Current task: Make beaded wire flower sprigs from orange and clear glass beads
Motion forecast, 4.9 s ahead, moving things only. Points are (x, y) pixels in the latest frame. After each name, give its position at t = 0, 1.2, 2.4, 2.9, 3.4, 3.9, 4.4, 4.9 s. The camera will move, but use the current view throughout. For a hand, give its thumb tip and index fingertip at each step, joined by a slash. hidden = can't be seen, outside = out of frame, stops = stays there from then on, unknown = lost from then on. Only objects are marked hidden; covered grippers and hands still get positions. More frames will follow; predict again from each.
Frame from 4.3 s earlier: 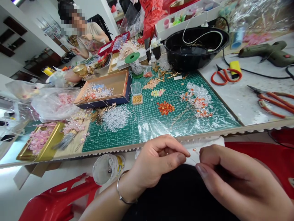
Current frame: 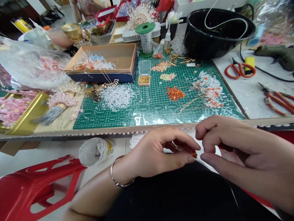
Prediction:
wire sprig with orange and clear beads: (194, 155) (193, 155) (199, 156) (201, 159) stops
left hand: (201, 162)/(201, 155) (200, 166)/(198, 146) (201, 163)/(191, 142) (203, 165)/(195, 144) (201, 166)/(196, 145) (203, 166)/(196, 145) (206, 168)/(195, 148) (205, 168)/(196, 147)
right hand: (202, 151)/(207, 160) (195, 156)/(202, 161) (204, 154)/(203, 160) (207, 156)/(207, 162) (201, 153)/(204, 159) (203, 153)/(206, 161) (207, 157)/(206, 161) (203, 158)/(201, 161)

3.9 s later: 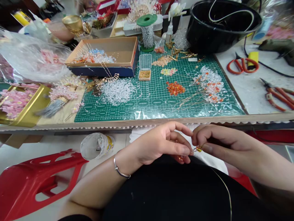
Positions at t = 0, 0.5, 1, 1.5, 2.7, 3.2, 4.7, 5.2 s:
wire sprig with orange and clear beads: (197, 149) (196, 150) (196, 149) (195, 150) (191, 156) (191, 153) (184, 110) (180, 112)
left hand: (198, 154)/(193, 136) (200, 156)/(192, 139) (199, 156)/(192, 138) (200, 155)/(191, 138) (191, 162)/(190, 144) (192, 159)/(189, 141) (189, 112)/(176, 106) (183, 114)/(171, 107)
right hand: (199, 144)/(202, 152) (203, 147)/(201, 151) (199, 148)/(197, 151) (204, 149)/(200, 150) (204, 148)/(201, 148) (200, 147)/(196, 150) (180, 123)/(187, 130) (183, 138)/(183, 144)

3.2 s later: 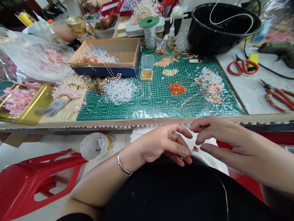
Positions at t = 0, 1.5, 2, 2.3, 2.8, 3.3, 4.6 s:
wire sprig with orange and clear beads: (194, 150) (186, 109) (183, 110) (188, 119) (194, 137) (196, 141) (182, 113)
left hand: (195, 156)/(191, 139) (192, 110)/(178, 105) (186, 112)/(174, 105) (189, 125)/(178, 113) (203, 144)/(187, 129) (198, 146)/(189, 130) (189, 117)/(174, 109)
right hand: (202, 145)/(198, 147) (183, 122)/(189, 128) (186, 136)/(186, 142) unknown

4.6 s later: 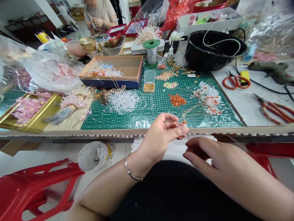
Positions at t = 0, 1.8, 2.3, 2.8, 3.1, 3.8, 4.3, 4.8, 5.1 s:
wire sprig with orange and clear beads: (184, 125) (187, 139) (195, 166) (202, 172) (204, 169) (206, 157) (210, 166) (203, 151) (204, 152)
left hand: (190, 128)/(176, 121) (184, 132)/(181, 128) (194, 154)/(218, 161) (201, 156)/(209, 162) (200, 154)/(199, 166) (192, 150)/(193, 157) (217, 165)/(203, 161) (208, 152)/(194, 151) (207, 154)/(195, 151)
right hand: (190, 151)/(190, 152) (188, 135)/(189, 142) (194, 158)/(191, 162) unknown

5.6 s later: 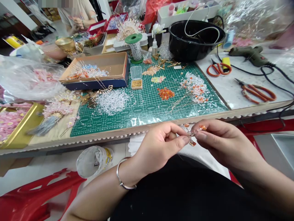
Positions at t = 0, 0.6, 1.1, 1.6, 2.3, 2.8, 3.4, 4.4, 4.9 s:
wire sprig with orange and clear beads: (191, 135) (194, 147) (183, 131) (193, 145) (174, 122) (175, 120) (176, 121) (187, 144) (178, 144)
left hand: (194, 139)/(186, 140) (200, 151)/(188, 148) (186, 131)/(180, 134) (193, 149)/(188, 151) (174, 123)/(172, 123) (175, 124)/(173, 125) (175, 123)/(174, 123) (185, 147)/(185, 145) (178, 145)/(178, 144)
right hand: (193, 134)/(192, 137) (192, 142)/(193, 146) (196, 143)/(189, 143) (186, 130)/(187, 132) (179, 132)/(176, 132) (190, 132)/(177, 128) (188, 133)/(172, 129) (188, 132)/(189, 138) (178, 140)/(186, 149)

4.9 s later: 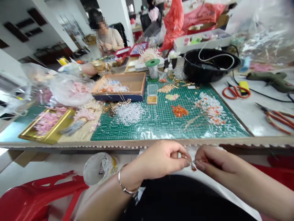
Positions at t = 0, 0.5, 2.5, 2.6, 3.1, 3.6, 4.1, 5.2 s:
wire sprig with orange and clear beads: (192, 163) (143, 155) (113, 106) (111, 95) (163, 118) (171, 135) (181, 147) (182, 164)
left hand: (193, 164)/(192, 163) (138, 151)/(140, 156) (118, 108)/(122, 110) (117, 98)/(119, 99) (167, 122)/(167, 130) (179, 141)/(175, 147) (187, 155)/(180, 161) (184, 171)/(177, 176)
right hand: (193, 159)/(201, 171) (172, 113)/(173, 118) unknown

